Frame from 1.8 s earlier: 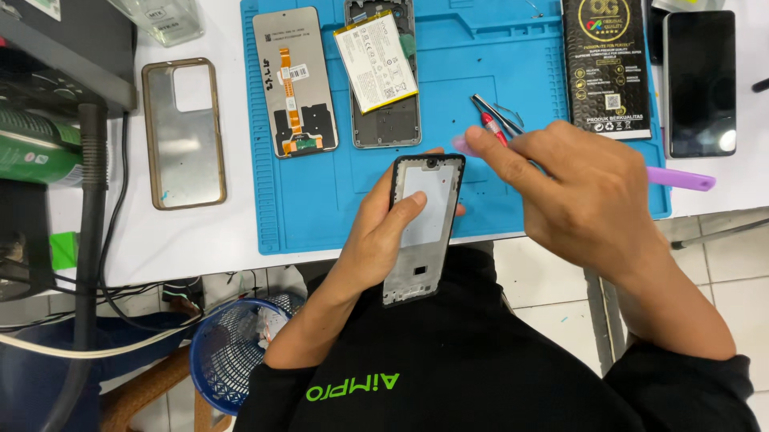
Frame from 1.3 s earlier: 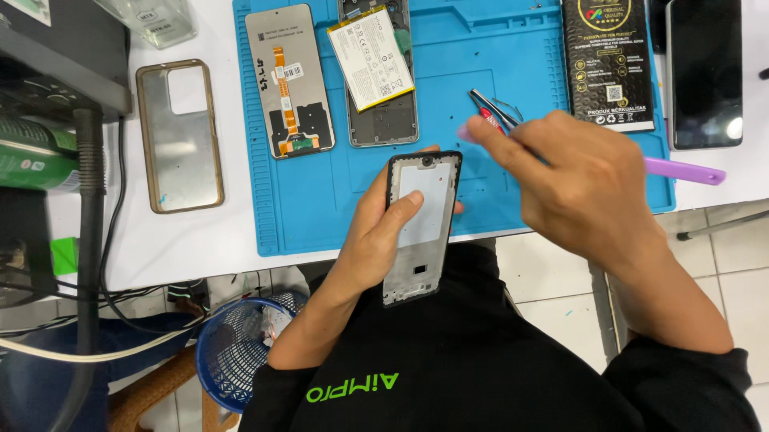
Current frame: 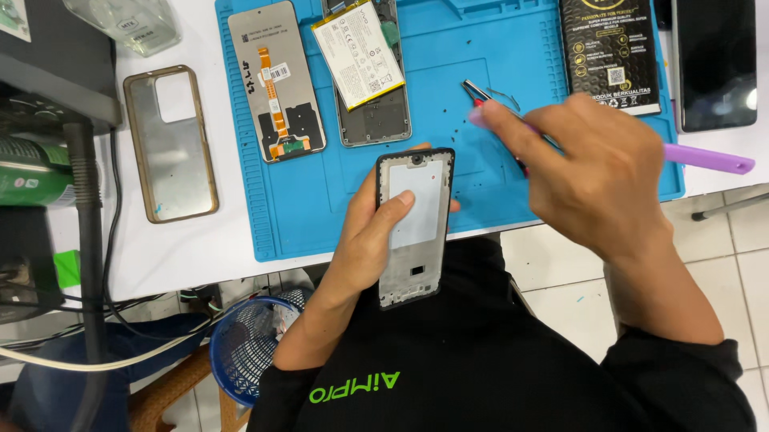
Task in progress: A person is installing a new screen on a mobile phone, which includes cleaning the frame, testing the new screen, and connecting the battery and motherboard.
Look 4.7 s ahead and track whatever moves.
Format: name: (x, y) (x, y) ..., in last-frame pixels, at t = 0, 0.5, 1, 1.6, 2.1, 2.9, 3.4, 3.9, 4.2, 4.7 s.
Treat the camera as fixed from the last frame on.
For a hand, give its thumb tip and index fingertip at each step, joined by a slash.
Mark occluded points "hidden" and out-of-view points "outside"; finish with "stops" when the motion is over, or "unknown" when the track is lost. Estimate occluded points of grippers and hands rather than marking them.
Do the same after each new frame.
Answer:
phone mid-frame with motherboard: (413, 227) (412, 226) (414, 227) (412, 226) (412, 226) (415, 224) (400, 208) (396, 177) (367, 171) (381, 175)
purple toothbrush: (610, 142) (542, 161) (577, 158) (546, 156) (565, 141) (566, 173) (572, 173) (552, 145) (532, 195) (477, 224)
left hand: (412, 198)/(426, 158) (412, 198)/(425, 159) (413, 201)/(426, 162) (411, 200)/(426, 159) (411, 200)/(424, 159) (415, 202)/(424, 157) (386, 187)/(390, 140) (375, 146)/(396, 103) (296, 128)/(389, 100) (305, 129)/(398, 84)
right hand: (517, 118)/(484, 114) (483, 155)/(433, 153) (517, 144)/(463, 140) (499, 147)/(437, 151) (485, 133)/(436, 130) (521, 158)/(459, 153) (534, 168)/(482, 174) (526, 136)/(481, 128) (494, 222)/(435, 237) (428, 242)/(371, 255)

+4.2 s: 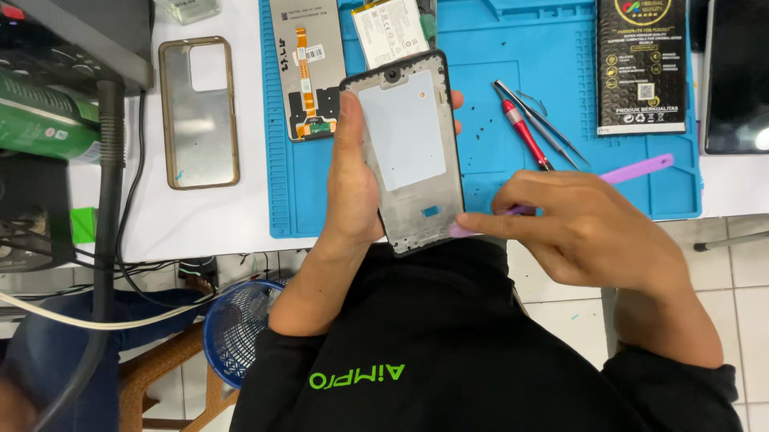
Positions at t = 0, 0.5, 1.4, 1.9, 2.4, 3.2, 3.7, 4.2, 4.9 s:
phone mid-frame with motherboard: (406, 154) (403, 161) (371, 155) (343, 156) (383, 166) (383, 159) (413, 142) (368, 161) (421, 191)
purple toothbrush: (562, 196) (503, 216) (503, 204) (570, 174) (514, 197) (544, 212) (574, 203) (532, 199) (749, 88)
left hand: (346, 101)/(436, 87) (354, 104)/(446, 73) (316, 85)/(420, 68) (281, 90)/(386, 65) (324, 97)/(432, 85) (313, 98)/(411, 71) (320, 99)/(424, 64) (290, 104)/(396, 74) (347, 132)/(436, 116)
right hand: (519, 220)/(462, 226) (453, 232)/(401, 234) (470, 221)/(411, 237) (546, 178)/(474, 192) (502, 198)/(434, 215) (511, 221)/(456, 232) (520, 214)/(469, 220) (517, 205)/(458, 223) (677, 80)/(668, 64)

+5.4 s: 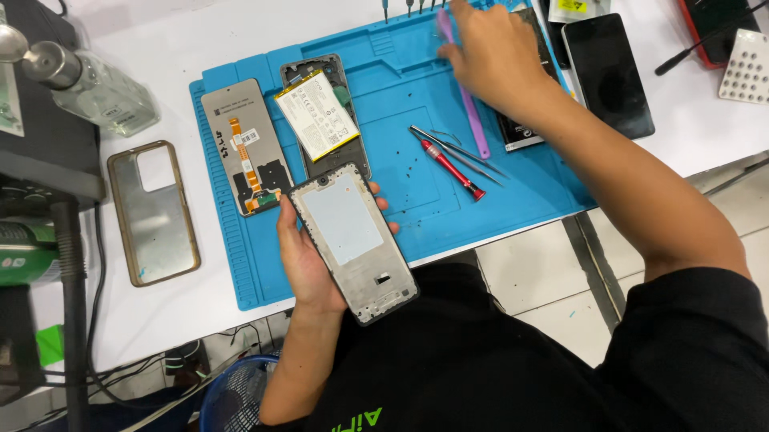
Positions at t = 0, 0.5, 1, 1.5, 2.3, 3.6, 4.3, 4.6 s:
phone mid-frame with motherboard: (354, 244) (335, 225) (336, 218) (261, 276) (261, 276) (304, 239) (309, 224) (283, 229)
purple toothbrush: (465, 90) (415, 102) stops
black and gold screen package: (526, 96) (516, 80) (482, 154) (421, 218) (461, 187) (483, 143) stops
replacement screen with printed film: hidden hidden hidden (374, 224) (315, 190) (410, 157) (400, 138) (399, 128)
left hand: (287, 202)/(358, 174) (279, 186)/(336, 155) (297, 187)/(278, 153) (315, 234)/(301, 188) (238, 196)/(252, 211) (304, 218)/(299, 208) (304, 200)/(300, 181) (285, 198)/(295, 165)
right hand: (450, 54)/(456, 24) (478, 94)/(529, 34) (471, 181)/(486, 87) (429, 253)/(411, 200) (478, 230)/(449, 164) (474, 155)/(397, 157) (457, 150)/(390, 135) (462, 153)/(379, 132)

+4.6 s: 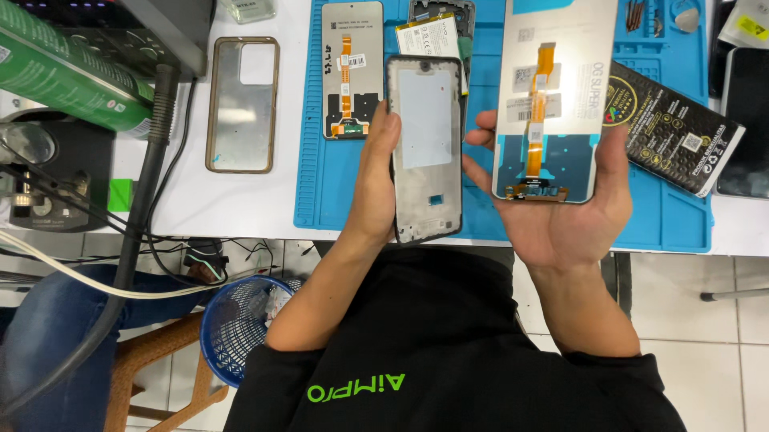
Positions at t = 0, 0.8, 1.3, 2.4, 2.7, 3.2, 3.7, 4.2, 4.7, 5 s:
phone mid-frame with motherboard: (425, 149) (334, 113) (354, 118) (452, 163) (446, 166) (413, 174) hidden hidden hidden hidden
replacement screen with printed film: (553, 90) (563, 137) (575, 138) (476, 158) (465, 164) (418, 171) (405, 171) (421, 170) (447, 148) (453, 150)
left hand: (404, 127)/(417, 100) (294, 126)/(335, 56) (319, 141)/(334, 63) (470, 226)/(462, 109) (469, 232)/(461, 110) (415, 239)/(425, 105) (373, 241)/(391, 102) (380, 240)/(396, 91) (383, 142)/(377, 133) (410, 151)/(405, 148)
right hand: (621, 135)/(521, 91) (517, 249)/(543, 160) (516, 249)/(553, 159) (464, 263)/(518, 149) (462, 265)/(509, 152) (520, 244)/(510, 147) (488, 217)/(468, 213) (503, 219)/(478, 202) (515, 201)/(500, 180) (516, 190)/(523, 159)

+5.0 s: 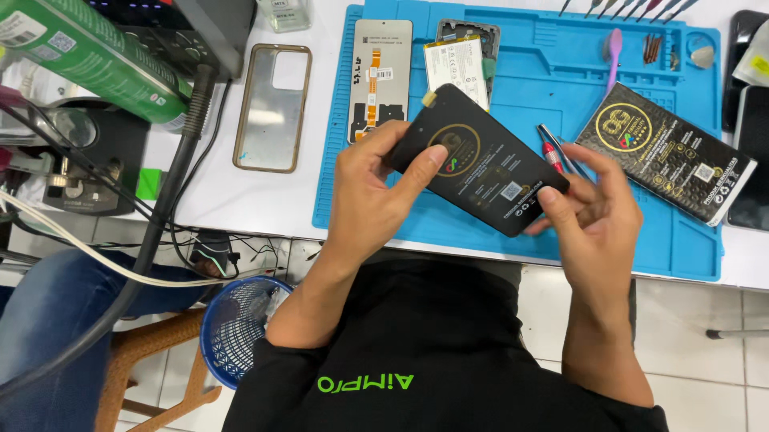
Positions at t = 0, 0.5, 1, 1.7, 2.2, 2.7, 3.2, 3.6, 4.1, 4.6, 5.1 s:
phone mid-frame with motherboard: hidden (480, 165) (517, 170) (520, 180) (525, 183) (517, 186) (514, 201) (513, 199) (512, 191) (508, 188) (505, 191)
left hand: (441, 157)/(434, 154) (447, 172)/(451, 158) (481, 171)/(471, 102) (494, 182)/(500, 165) (500, 169)/(503, 178) (501, 173)/(497, 181) (500, 188)/(473, 127) (500, 189)/(492, 142) (502, 183)/(498, 151) (495, 182)/(496, 152) (500, 192)/(498, 157)
right hand: (535, 202)/(543, 174) (477, 230)/(510, 187) (570, 216)/(506, 164) (565, 235)/(508, 174) (556, 243)/(511, 171) (549, 255)/(508, 177) (555, 266)/(503, 183) (557, 258)/(500, 175) (568, 243)/(494, 190) (566, 235)/(494, 190) (559, 240)/(496, 192)

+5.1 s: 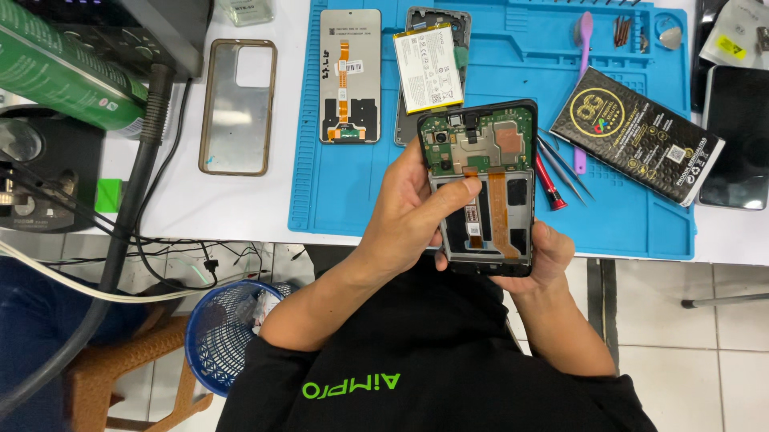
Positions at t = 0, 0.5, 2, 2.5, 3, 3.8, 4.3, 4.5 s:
phone mid-frame with motherboard: (482, 186) (484, 183) (495, 188) (491, 180) (490, 180) (514, 166) stops
white phone battery: (429, 68) (429, 68) (429, 68) (429, 68) (429, 68) (434, 66) (425, 35) (393, 61)
left hand: (476, 188)/(472, 152) (476, 183)/(475, 153) (488, 201)/(491, 165) (485, 195)/(481, 152) (485, 175)/(478, 124) (442, 115)/(411, 31) (424, 28)/(418, 8) (405, 58)/(435, 48)
right hand: (538, 234)/(474, 186) (540, 229)/(478, 178) (498, 191)/(508, 209) (478, 201)/(485, 184) (528, 180)/(501, 161) (553, 172)/(530, 153) stops

